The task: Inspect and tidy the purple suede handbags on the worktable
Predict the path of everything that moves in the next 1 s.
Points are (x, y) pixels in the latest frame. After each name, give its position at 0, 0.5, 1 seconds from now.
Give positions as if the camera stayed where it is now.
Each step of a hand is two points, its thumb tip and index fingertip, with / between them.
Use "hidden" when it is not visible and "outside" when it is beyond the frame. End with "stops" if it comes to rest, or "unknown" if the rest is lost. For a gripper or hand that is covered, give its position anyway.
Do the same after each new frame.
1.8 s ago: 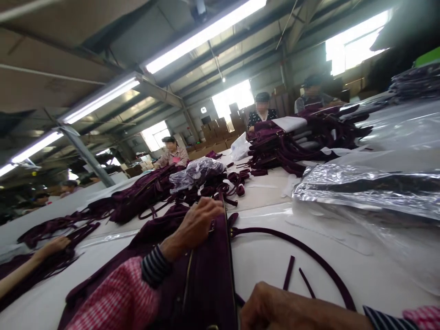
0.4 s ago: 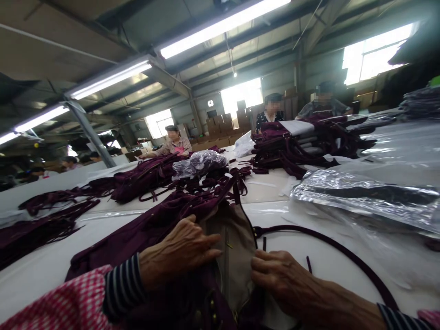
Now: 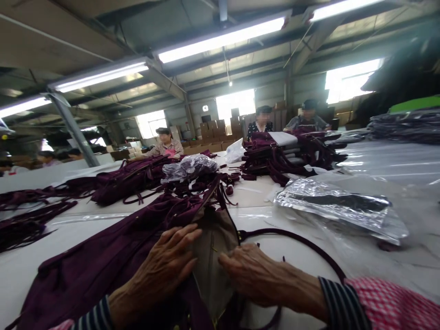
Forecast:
purple handbag with beige lining: (144, 266) (189, 219) (140, 261)
right hand: (232, 275)/(229, 274) (210, 258)/(218, 258) (216, 254)/(214, 247)

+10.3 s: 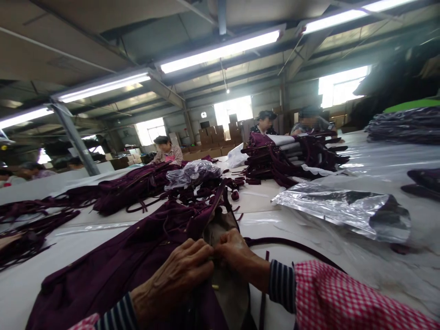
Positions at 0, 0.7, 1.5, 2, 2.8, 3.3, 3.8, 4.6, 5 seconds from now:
purple handbag with beige lining: (148, 266) (153, 275) (151, 292) (151, 301) (158, 303) (151, 320) (145, 300) (146, 297) (149, 291)
left hand: (204, 268)/(207, 278) (198, 262)/(202, 277) (186, 287)/(199, 279) (186, 296)/(199, 279) (209, 260)/(199, 266) (201, 270)/(197, 277) (209, 262)/(213, 257) (214, 241)/(216, 244) (215, 244)/(217, 248)
right hand: (216, 255)/(219, 260) (217, 260)/(220, 262) (225, 262)/(225, 266) (223, 282)/(230, 280) (220, 291)/(220, 282) (223, 293)/(225, 300) (224, 278)/(221, 282) (231, 242)/(227, 248) (250, 258)/(244, 267)

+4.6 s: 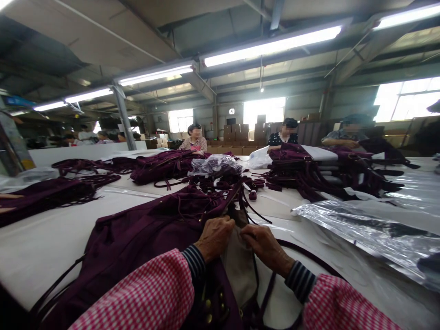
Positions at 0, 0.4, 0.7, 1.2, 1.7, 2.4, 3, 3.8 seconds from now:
purple handbag with beige lining: (168, 257) (171, 253) (169, 248) (170, 248) (171, 247) (174, 247) (174, 249) (171, 244)
right hand: (246, 236)/(241, 240) (263, 256)/(255, 261) (255, 227)/(249, 230) (267, 237)/(264, 240) (242, 231)/(241, 235) (240, 240)/(242, 246) (236, 249)/(237, 253) (233, 245)/(234, 249)

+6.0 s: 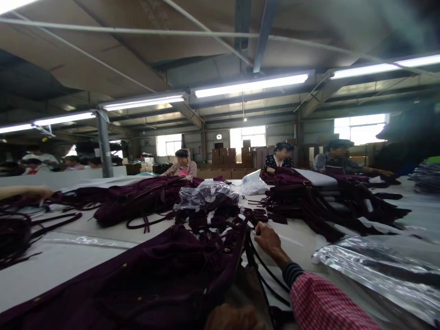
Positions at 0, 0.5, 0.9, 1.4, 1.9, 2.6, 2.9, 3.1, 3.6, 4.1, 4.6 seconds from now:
purple handbag with beige lining: (148, 286) outside outside outside outside outside outside outside outside outside outside
coiled purple strap with white band: (256, 226) outside outside outside outside outside outside outside hidden hidden hidden
left hand: (252, 326)/outside (258, 323)/outside (260, 324)/outside outside (262, 329)/outside (259, 328)/outside outside outside (246, 318)/(249, 308) (250, 318)/(257, 327) (249, 322)/(256, 329)
right hand: (259, 238)/(256, 233) outside outside/(293, 318) (300, 312)/(275, 297) (294, 303)/(288, 308) (273, 300)/(277, 310) (270, 311)/(271, 321) (276, 319)/(269, 327) (253, 308)/(259, 309) (254, 309)/(260, 315) (252, 313)/(258, 318)

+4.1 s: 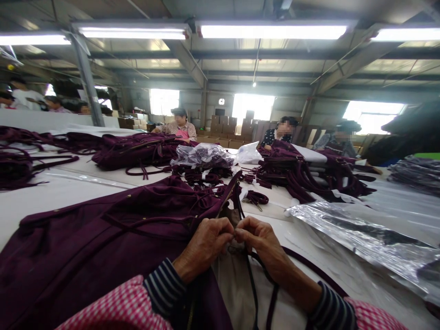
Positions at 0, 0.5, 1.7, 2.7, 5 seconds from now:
purple handbag with beige lining: (136, 247) (136, 250) (143, 241) (162, 247) (179, 216)
left hand: (231, 236)/(235, 241) (229, 238)/(233, 243) (230, 237)/(232, 241) (240, 272)/(243, 272) unknown
right hand: (235, 230)/(239, 235) (233, 233)/(236, 237) (235, 231)/(237, 237) (284, 260)/(280, 257) (239, 199)/(237, 193)

